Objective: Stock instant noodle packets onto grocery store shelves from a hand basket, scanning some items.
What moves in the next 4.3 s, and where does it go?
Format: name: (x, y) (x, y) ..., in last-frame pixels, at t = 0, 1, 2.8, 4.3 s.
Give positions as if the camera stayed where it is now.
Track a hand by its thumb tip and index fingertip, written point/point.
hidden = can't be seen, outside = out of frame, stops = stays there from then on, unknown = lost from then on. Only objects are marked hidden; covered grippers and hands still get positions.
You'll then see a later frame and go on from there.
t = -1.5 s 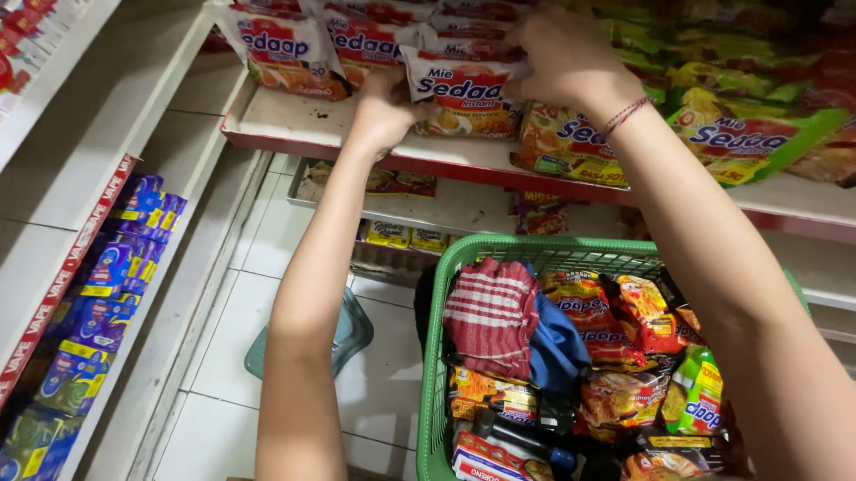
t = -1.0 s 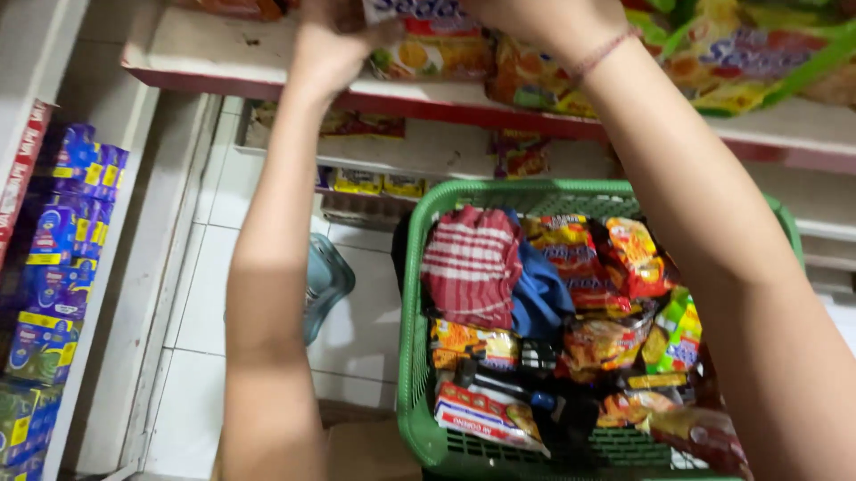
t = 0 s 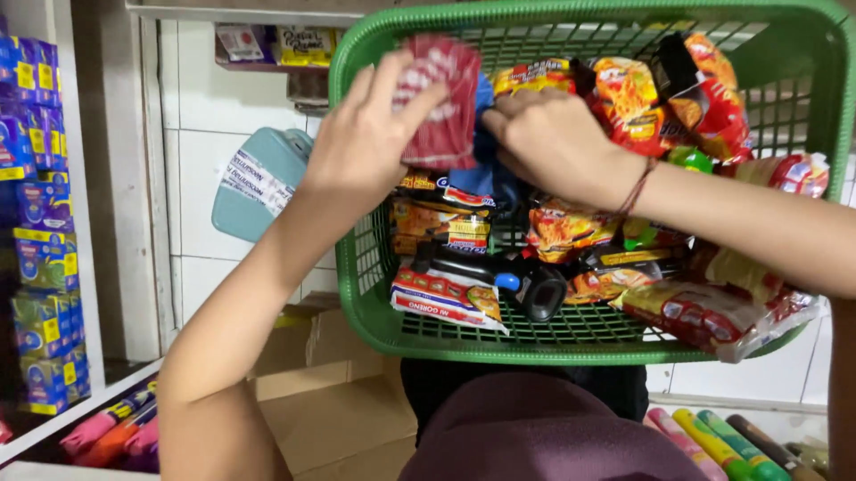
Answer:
red plaid cloth: (439, 100) (420, 131) (420, 131) (431, 128)
blue cloth: (479, 147) (591, 112) (589, 93) (613, 122)
white Mie Sedaap noodle packet: (448, 298) (476, 303) outside hidden
left hand: (392, 149)/(437, 102) (447, 298)/(481, 289) outside (446, 208)/(449, 163)
right hand: (504, 156)/(497, 123) (606, 137)/(597, 89) outside (643, 109)/(647, 93)

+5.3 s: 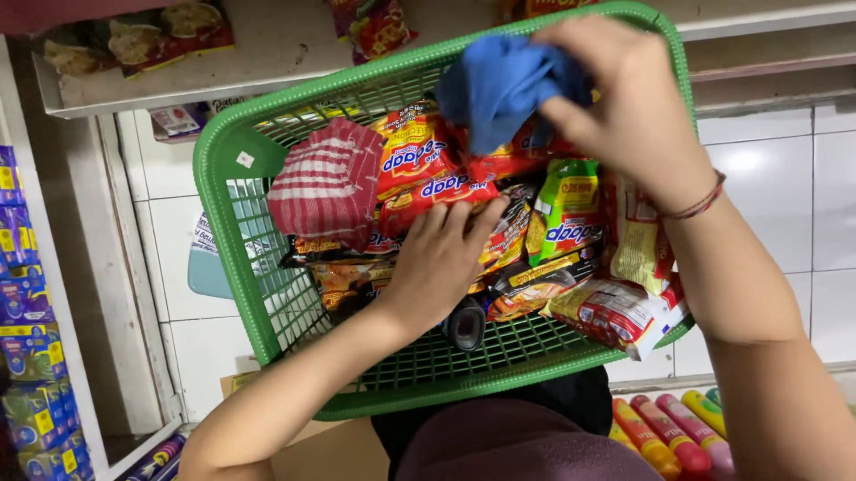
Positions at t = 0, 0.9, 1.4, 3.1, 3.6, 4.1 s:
blue cloth: (506, 87) (549, 80) (529, 93) stops
white Mie Sedaap noodle packet: (639, 234) (608, 229) (497, 166) hidden outside outside
left hand: (482, 252)/(493, 197) (591, 271)/(604, 265) (466, 248)/(508, 238) unknown
right hand: (550, 112)/(546, 60) (597, 125)/(571, 51) (600, 246)/(553, 159) unknown

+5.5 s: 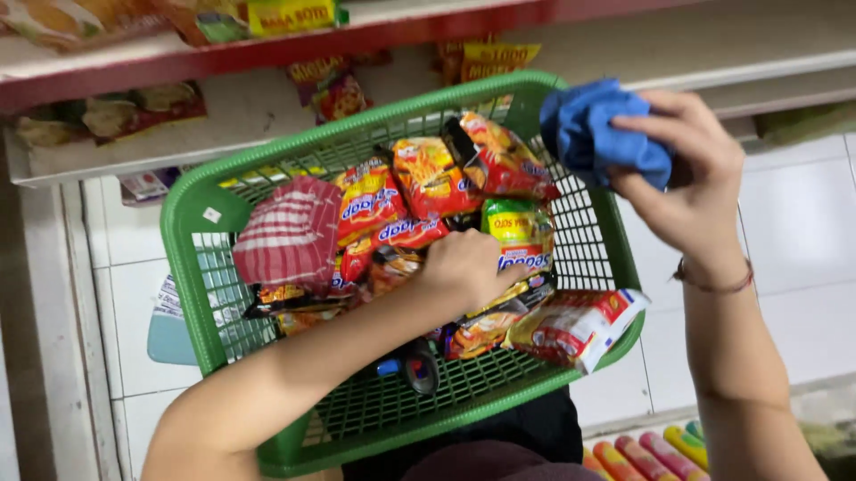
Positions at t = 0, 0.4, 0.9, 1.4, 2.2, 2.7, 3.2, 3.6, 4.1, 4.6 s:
blue cloth: (602, 131) (594, 156) (554, 182) (517, 206) (517, 206) (517, 206) (517, 206) (517, 206) (506, 201) (493, 123)
green Mie Sedaap soto noodle packet: (516, 238) (535, 223) (492, 237) (496, 206) outside hidden hidden hidden hidden hidden
red and black spicy soup noodle packet: (395, 270) (395, 270) (395, 270) (395, 270) (395, 270) (395, 270) (395, 270) (420, 247) (655, 162) (655, 173)
left hand: (527, 276)/(479, 269) (509, 257)/(491, 222) (496, 215)/(489, 156) (462, 252)/(462, 150) outside unknown
right hand: (622, 167)/(624, 121) (602, 192)/(634, 166) (546, 190)/(508, 171) (536, 185)/(519, 159) outside unknown

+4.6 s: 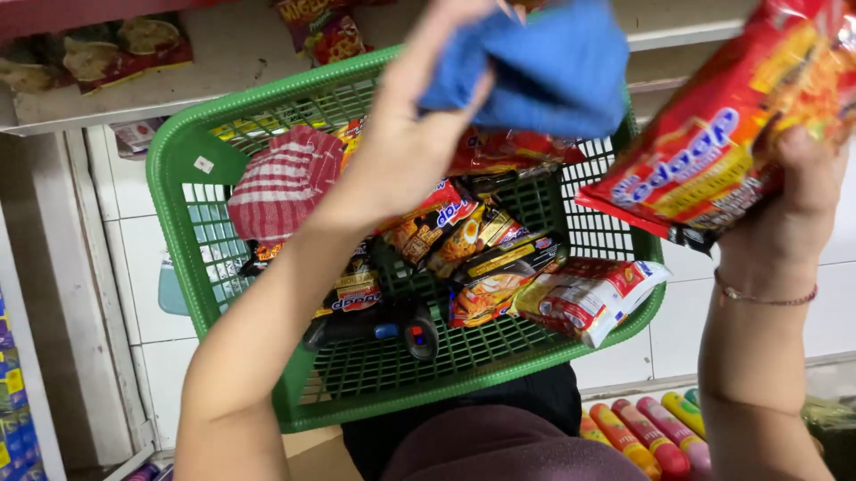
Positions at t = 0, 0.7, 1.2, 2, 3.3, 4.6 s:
blue cloth: (535, 69) (581, 113) (583, 153) (599, 195) (613, 228) (561, 168)
red and black spicy soup noodle packet: (729, 134) (678, 35) (708, 66) (520, 83) (768, 98) (588, 215)
left hand: (500, 113)/(514, 50) (503, 166)/(555, 65) (575, 256)/(572, 124) (622, 243)/(622, 157) (586, 246)/(627, 230) (600, 206)/(625, 102)
right hand: (785, 138)/(787, 58) (712, 46)/(665, 6) (720, 88)/(754, 59) (615, 213)/(601, 156) outside (668, 157)/(574, 116)

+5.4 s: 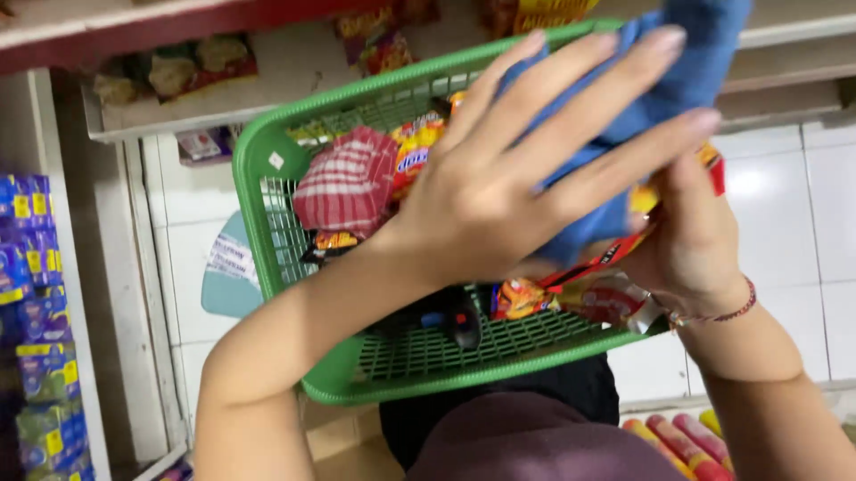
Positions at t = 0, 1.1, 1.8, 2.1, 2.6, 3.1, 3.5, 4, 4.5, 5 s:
red plaid cloth: (345, 182) (363, 192) (532, 130) (526, 143) (446, 159) (534, 237) (587, 147) (528, 130) (376, 189) (371, 178)
blue cloth: (629, 127) (456, 304) stops
red and black spicy soup noodle packet: (639, 220) (658, 122) (635, 126) (621, 129) (592, 134) (609, 85) (600, 90) (589, 96) (579, 101) (531, 247)
left hand: (618, 198)/(669, 125) (372, 212)/(354, 146) (572, 216)/(599, 149) (565, 220)/(600, 171) (501, 233)/(489, 183) (541, 288)/(530, 234) (596, 221)/(654, 173) (561, 195)/(573, 131) (390, 240)/(398, 213) (476, 261)/(481, 182)
right hand: (692, 133)/(627, 83) (756, 87)/(715, 77) (578, 156)/(525, 126) (618, 142)/(541, 104) (830, 85)/(639, 4) (757, 103)/(598, 64) (649, 136)/(540, 134) (651, 126)/(558, 95) (753, 54)/(645, 2) (505, 142)/(462, 170)

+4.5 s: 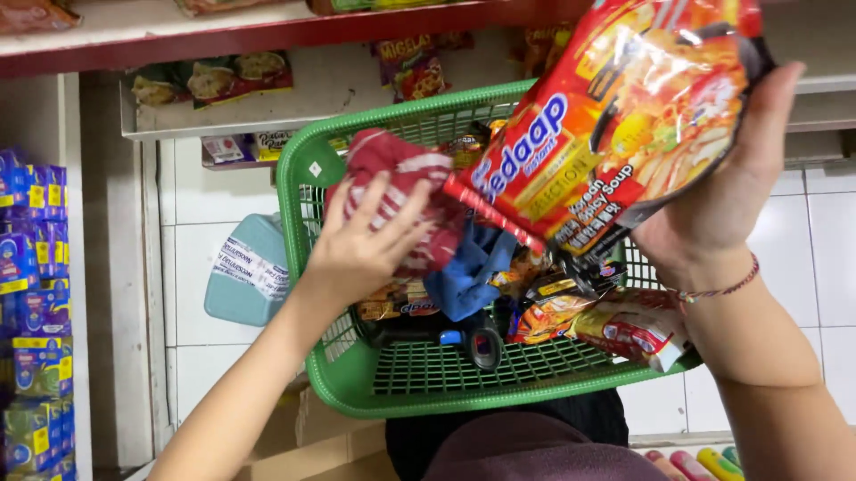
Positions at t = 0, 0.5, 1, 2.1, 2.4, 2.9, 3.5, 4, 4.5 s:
black barcode scanner: (451, 338) (451, 338) (451, 338) (474, 316) (514, 306) (566, 330) (551, 331) (590, 315) (590, 315)
red and black spicy soup noodle packet: (622, 127) (563, 266) (515, 174) (579, 52) (579, 47) (571, 63) (581, 65) (606, 114) (627, 110)
left hand: (411, 249)/(421, 222) (510, 275)/(530, 198) (472, 113)/(435, 100) (444, 346)/(454, 303) (500, 376)/(481, 291) (545, 400)/(553, 320) (526, 377)/(529, 307) (613, 271)/(587, 137) (504, 74)/(530, 73)
right hand: (804, 94)/(695, 37) (539, 161)/(491, 185) (602, 182)/(563, 142) (645, 117)/(624, 79) (634, 110)/(607, 79) (616, 122)/(598, 87) (614, 132)/(605, 92) (627, 210)/(589, 134) (714, 140)/(693, 59)

